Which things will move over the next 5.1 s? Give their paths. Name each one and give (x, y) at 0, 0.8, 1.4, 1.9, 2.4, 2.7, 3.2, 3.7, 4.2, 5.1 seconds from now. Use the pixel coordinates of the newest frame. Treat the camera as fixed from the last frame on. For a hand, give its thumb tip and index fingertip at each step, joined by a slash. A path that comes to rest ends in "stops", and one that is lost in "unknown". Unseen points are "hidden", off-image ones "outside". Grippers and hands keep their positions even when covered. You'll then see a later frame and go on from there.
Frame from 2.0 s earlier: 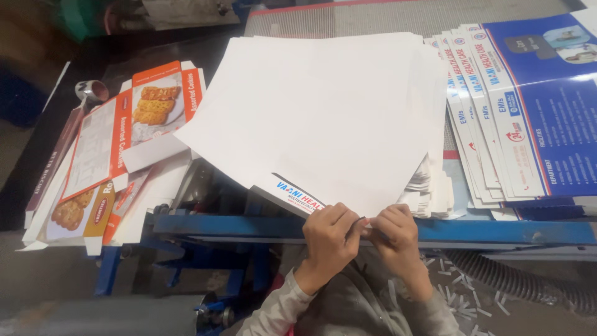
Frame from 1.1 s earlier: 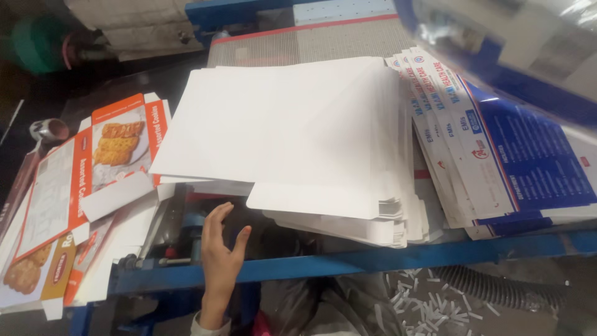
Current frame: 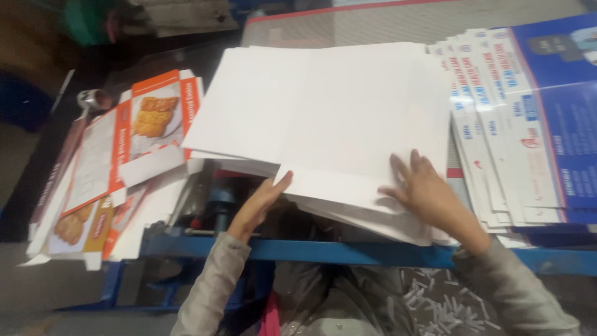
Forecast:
blue and white printed folder: (312, 117) (311, 124) (318, 128) (340, 132) (325, 149) (316, 148) (301, 153) (287, 108) (273, 103) (275, 94)
stack of white folder blanks: (322, 135) (315, 137) (325, 140) (344, 136) (335, 154) (327, 156) (312, 160) stops
left hand: (289, 174)/(298, 177) (290, 168)/(304, 175) (312, 165)/(324, 174) (328, 173)/(322, 194) (333, 195)/(342, 207) (323, 194)/(339, 199) (334, 251)/(327, 184) (314, 162)/(318, 155) (375, 140)/(381, 130) (380, 135)/(378, 128)
right hand: (383, 188)/(399, 149) (399, 187)/(406, 168) (318, 87)/(339, 70) (303, 60)/(327, 66) (283, 81)/(304, 84) (283, 74)/(293, 62) (416, 243)/(400, 182) (398, 150)/(393, 146) (392, 137)/(390, 129) (386, 130)/(387, 123)

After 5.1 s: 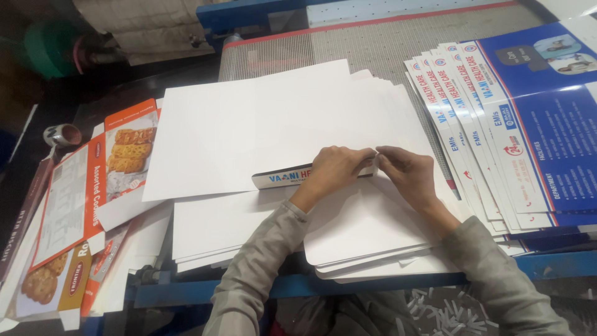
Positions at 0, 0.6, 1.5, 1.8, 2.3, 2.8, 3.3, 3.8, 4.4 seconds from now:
left hand: (373, 163)/(370, 156) (372, 165)/(371, 158) (369, 167)/(374, 157) (365, 169)/(373, 161) (371, 164)/(370, 156) (375, 167)/(370, 162) (376, 165)/(367, 164) (364, 172)/(353, 164) (307, 169)/(311, 150)
right hand: (379, 158)/(380, 150) (380, 159)/(378, 152) (379, 159)/(378, 155) (380, 159)/(381, 156) (379, 158)/(377, 152) (399, 160)/(401, 154) (433, 199)/(426, 190) (370, 172)/(370, 167) (374, 165)/(387, 162)

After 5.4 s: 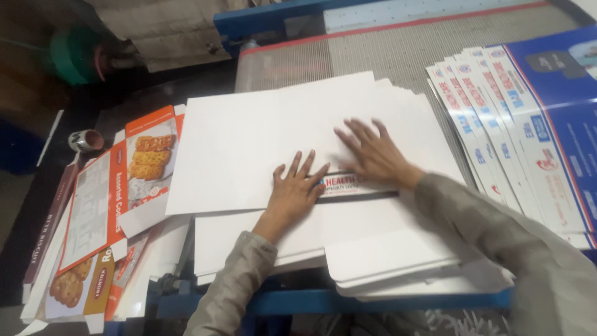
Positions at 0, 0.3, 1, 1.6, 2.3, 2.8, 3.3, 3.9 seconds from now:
blue and white printed folder: (282, 145) (280, 145) (294, 138) (297, 143) (400, 37) hidden hidden outside
left hand: (324, 188)/(328, 166) (322, 187)/(327, 166) (354, 194)/(357, 176) (389, 192)/(380, 192) (376, 190)/(343, 158) (376, 184)/(345, 155) (374, 185)/(347, 155) (387, 185)/(362, 156)
right hand: (339, 165)/(337, 128) (343, 188)/(335, 147) (376, 186)/(378, 179) (384, 187)/(387, 184) (550, 97)/(541, 101) unknown

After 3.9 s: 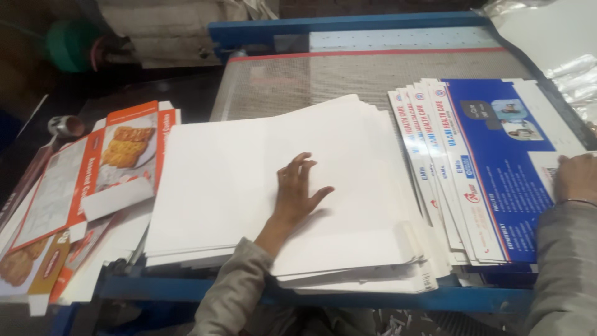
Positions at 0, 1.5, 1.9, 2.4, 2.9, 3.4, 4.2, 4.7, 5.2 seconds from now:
blue and white printed folder: (522, 168) (508, 168) stops
blue and white printed folder: (275, 187) (244, 200) (236, 176) (238, 175) (230, 174) (228, 172) (232, 173) (233, 176) (255, 169)
left hand: (334, 189)/(315, 162) (307, 228)/(309, 222) (333, 219)/(328, 212) (331, 222)/(337, 211) (332, 219)/(332, 211) (331, 218)/(332, 210) (331, 220)/(330, 213) (344, 203)/(337, 199) (311, 198)/(294, 175)
right hand: (546, 155)/(569, 155) (360, 225)/(357, 218) (338, 218)/(336, 206) (339, 218)/(338, 207) (339, 215)/(340, 208) (335, 213)/(334, 208) (358, 211)/(364, 207) (373, 229)/(373, 215) (381, 191)/(383, 185)

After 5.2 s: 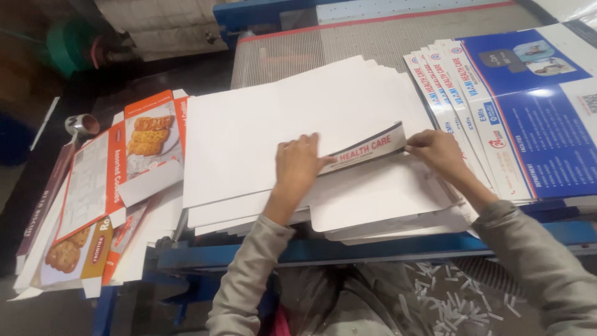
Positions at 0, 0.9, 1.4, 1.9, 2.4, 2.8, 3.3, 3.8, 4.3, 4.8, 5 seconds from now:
blue and white printed folder: (285, 133) (283, 127) (281, 127) (282, 130) (282, 132) (294, 134) (304, 134) (283, 128) (289, 108) (277, 121) (286, 115)
left hand: (340, 158)/(320, 138) (335, 160)/(343, 138) (335, 161)/(342, 145) (333, 163)/(342, 147) (331, 165)/(334, 147) (361, 155)/(353, 132) (367, 162)/(366, 135) (346, 150)/(340, 126) (363, 159)/(354, 137) (384, 156)/(376, 154) (379, 145)/(370, 151)
right hand: (405, 147)/(406, 142) (402, 147)/(406, 138) (404, 145)/(403, 146) (390, 154)/(384, 147) (330, 147)/(333, 115) (361, 146)/(355, 115) (358, 149)/(353, 123) (374, 172)/(371, 141) (373, 145)/(378, 150) (379, 158)/(378, 152) (375, 159)/(373, 152)

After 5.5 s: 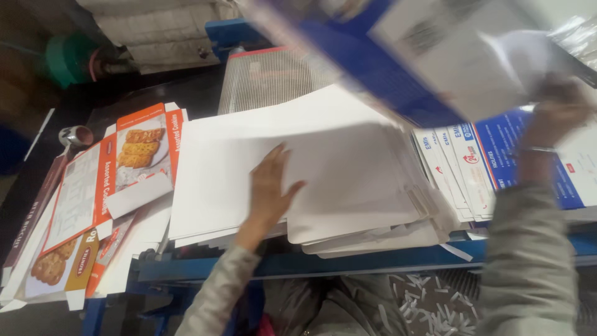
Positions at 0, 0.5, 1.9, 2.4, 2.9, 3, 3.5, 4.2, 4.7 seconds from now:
blue and white printed folder: (410, 51) (516, 133) stops
blue and white printed folder: (289, 168) (290, 172) (256, 156) (250, 153) (248, 154) (250, 155) (249, 152) (247, 150) (256, 151)
left hand: (306, 182)/(288, 151) (322, 242)/(306, 200) (354, 186)/(349, 181) (354, 187)/(351, 185) (352, 187)/(356, 177) (353, 188)/(357, 178) (355, 188)/(357, 180) (358, 171)/(356, 168) (368, 157)/(366, 154)
right hand: (538, 78)/(544, 81) (533, 166)/(568, 127) (366, 180)/(360, 173) (357, 186)/(358, 182) (361, 184)/(361, 177) (361, 183)/(362, 177) (360, 180)/(365, 179) (487, 234)/(486, 227) (372, 172)/(373, 164)

